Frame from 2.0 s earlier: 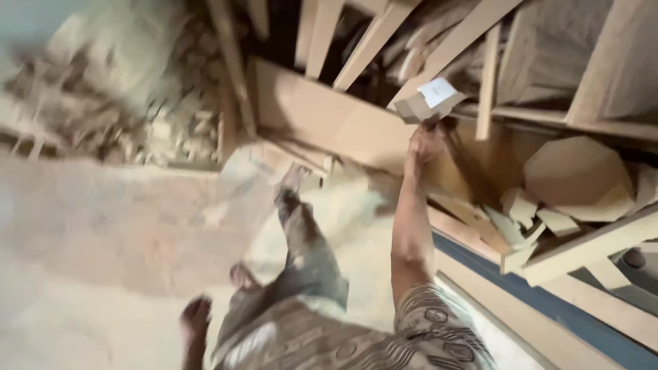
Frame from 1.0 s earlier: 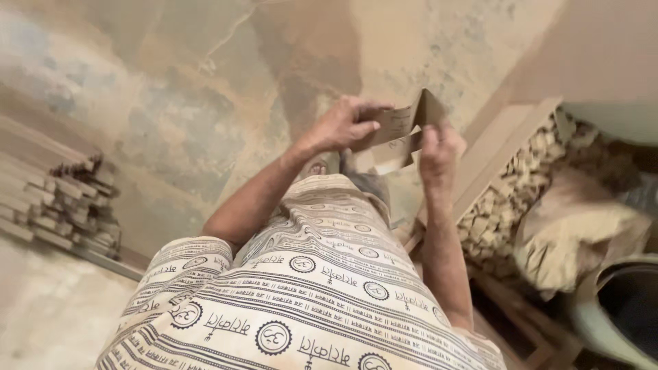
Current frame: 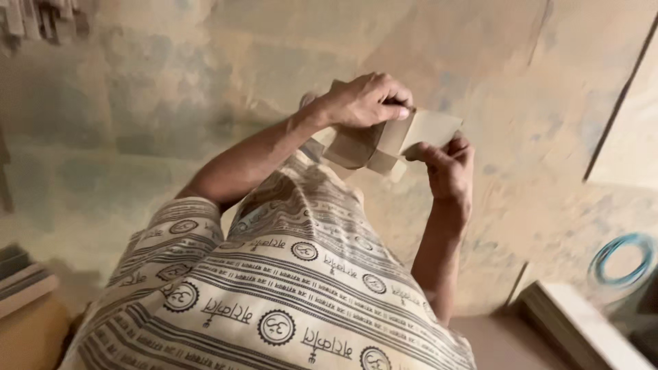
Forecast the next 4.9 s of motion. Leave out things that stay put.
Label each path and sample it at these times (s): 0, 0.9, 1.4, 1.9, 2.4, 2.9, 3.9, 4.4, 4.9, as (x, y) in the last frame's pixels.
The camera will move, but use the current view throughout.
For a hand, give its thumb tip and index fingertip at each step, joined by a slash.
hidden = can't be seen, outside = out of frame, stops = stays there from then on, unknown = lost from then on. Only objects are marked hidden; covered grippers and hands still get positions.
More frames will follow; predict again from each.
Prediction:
flattened cardboard box: (378, 139) outside outside outside outside outside outside hidden outside
square white cardboard flap: (434, 134) outside hidden hidden hidden outside hidden hidden hidden
left hand: (405, 120)/(403, 120) outside outside outside outside outside unknown
right hand: (424, 150)/(428, 132) outside outside outside outside outside unknown

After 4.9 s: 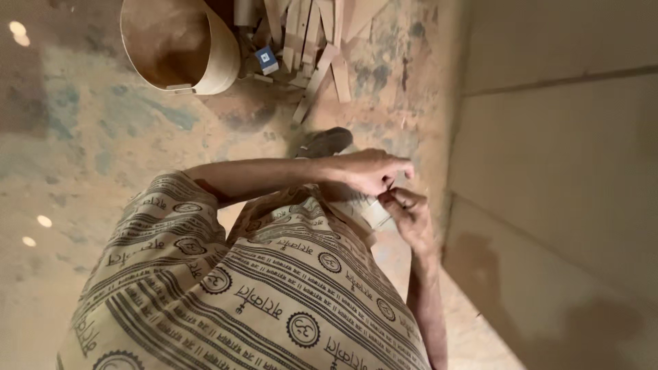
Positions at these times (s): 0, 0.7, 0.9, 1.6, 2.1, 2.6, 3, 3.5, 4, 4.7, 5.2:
flattened cardboard box: (365, 207) outside outside outside outside outside outside outside outside outside outside
left hand: (387, 191)/(408, 175) outside outside outside outside outside outside outside outside outside outside
right hand: (391, 201)/(386, 201) outside outside outside outside outside outside outside outside outside outside

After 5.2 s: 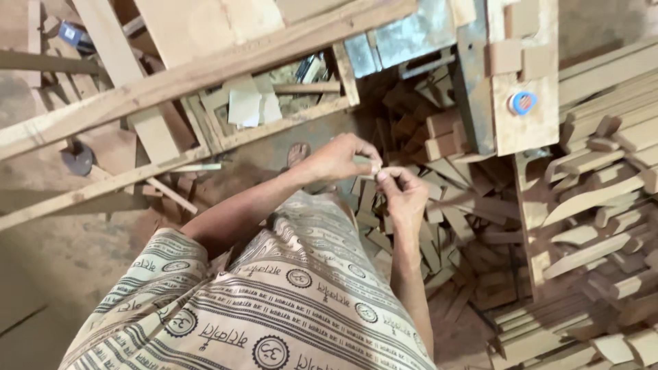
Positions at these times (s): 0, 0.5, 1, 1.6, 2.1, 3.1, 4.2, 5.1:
small cardboard strip: (376, 172) (373, 123) (429, 74) (434, 48) (425, 19) (437, 29) (426, 47) (417, 16)
left hand: (373, 168)/(377, 164) (381, 109)/(388, 108) (428, 63)/(432, 64) (432, 38)/(435, 24) (427, 7)/outside (429, 38)/(447, 5) (418, 45)/(411, 45) (413, 12)/(413, 14)
right hand: (382, 172)/(381, 173) (445, 149)/(437, 157) (435, 96)/(437, 88) (437, 57)/(434, 54) (435, 30)/(431, 23) (442, 32)/(449, 16) (433, 49)/(436, 46) (425, 18)/(423, 20)

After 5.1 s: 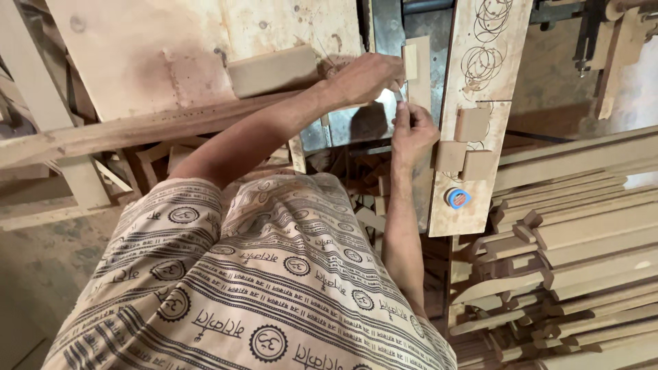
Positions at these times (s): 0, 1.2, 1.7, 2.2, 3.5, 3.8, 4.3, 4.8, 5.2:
small cardboard strip: (397, 92) (402, 90) (398, 129) (403, 86) (438, 70) (441, 65) (455, 120) (439, 191) (474, 210)
left hand: (395, 82)/(395, 83) (392, 89)/(384, 88) (387, 132)/(375, 122) (399, 73)/(393, 71) (424, 52)/(420, 51) (424, 50)/(423, 51) (454, 110)/(453, 108) (448, 181)/(447, 184) (479, 202)/(479, 205)
right hand: (402, 103)/(401, 102) (399, 97)/(404, 99) (397, 129)/(403, 130) (406, 98)/(408, 97) (437, 73)/(452, 74) (439, 72)/(448, 71) (462, 128)/(465, 129) (445, 199)/(441, 194) (479, 221)/(472, 214)

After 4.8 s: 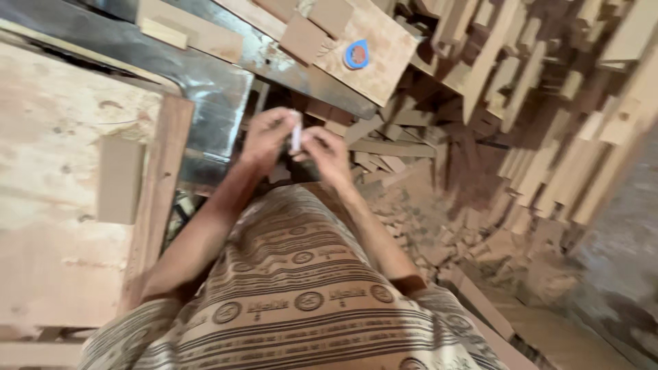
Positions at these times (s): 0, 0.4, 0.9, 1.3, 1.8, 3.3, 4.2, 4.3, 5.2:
small cardboard strip: (296, 134) (341, 106) (344, 97) (336, 96) (330, 102) (314, 115) (288, 119) (282, 125) (262, 140)
left hand: (294, 115)/(299, 116) (337, 95)/(343, 95) (340, 94)/(344, 88) (330, 93)/(334, 91) (327, 100)/(328, 93) (300, 107)/(307, 99) (281, 109)/(286, 109) (273, 116)/(278, 116) (252, 133)/(261, 139)
right hand: (304, 137)/(298, 136) (354, 112)/(345, 112) (354, 104)/(358, 99) (345, 110)/(350, 100) (340, 120)/(342, 112) (321, 131)/(321, 122) (296, 126)/(302, 128) (289, 134)/(301, 138) (267, 147)/(279, 153)

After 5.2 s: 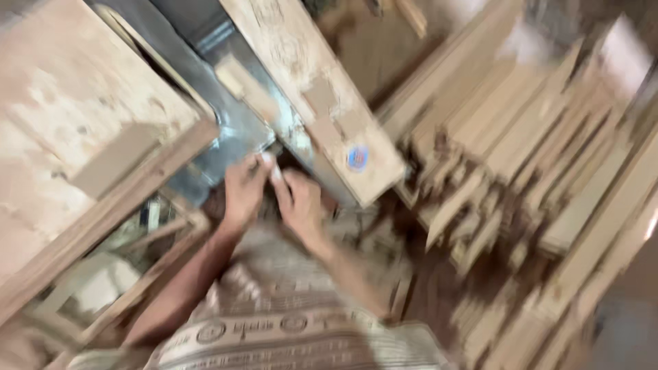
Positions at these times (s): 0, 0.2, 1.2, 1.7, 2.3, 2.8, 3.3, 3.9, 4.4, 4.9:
small cardboard strip: (273, 168) (280, 183) (253, 184) (246, 167) (190, 167) (186, 155) (189, 152) (194, 156) (185, 136) (178, 118)
small white glue bottle: hidden hidden (405, 188) (338, 164) (226, 146) (205, 150) hidden hidden (228, 153) (198, 131)
left hand: (269, 160)/(272, 169) (276, 163)/(279, 176) (246, 174)/(254, 173) (246, 167)/(253, 163) (191, 169)/(197, 160) (179, 159)/(183, 153) (181, 155)/(187, 148) (191, 151)/(197, 138) (163, 164)/(178, 140) (171, 126)/(180, 113)
right hand: (275, 171)/(280, 182) (287, 204)/(293, 212) (395, 182)/(400, 185) (327, 167)/(331, 161) (222, 150)/(223, 136) (203, 156)/(205, 146) (196, 142)/(198, 147) (257, 110)/(257, 112) (226, 150)/(225, 135) (194, 137)/(200, 124)

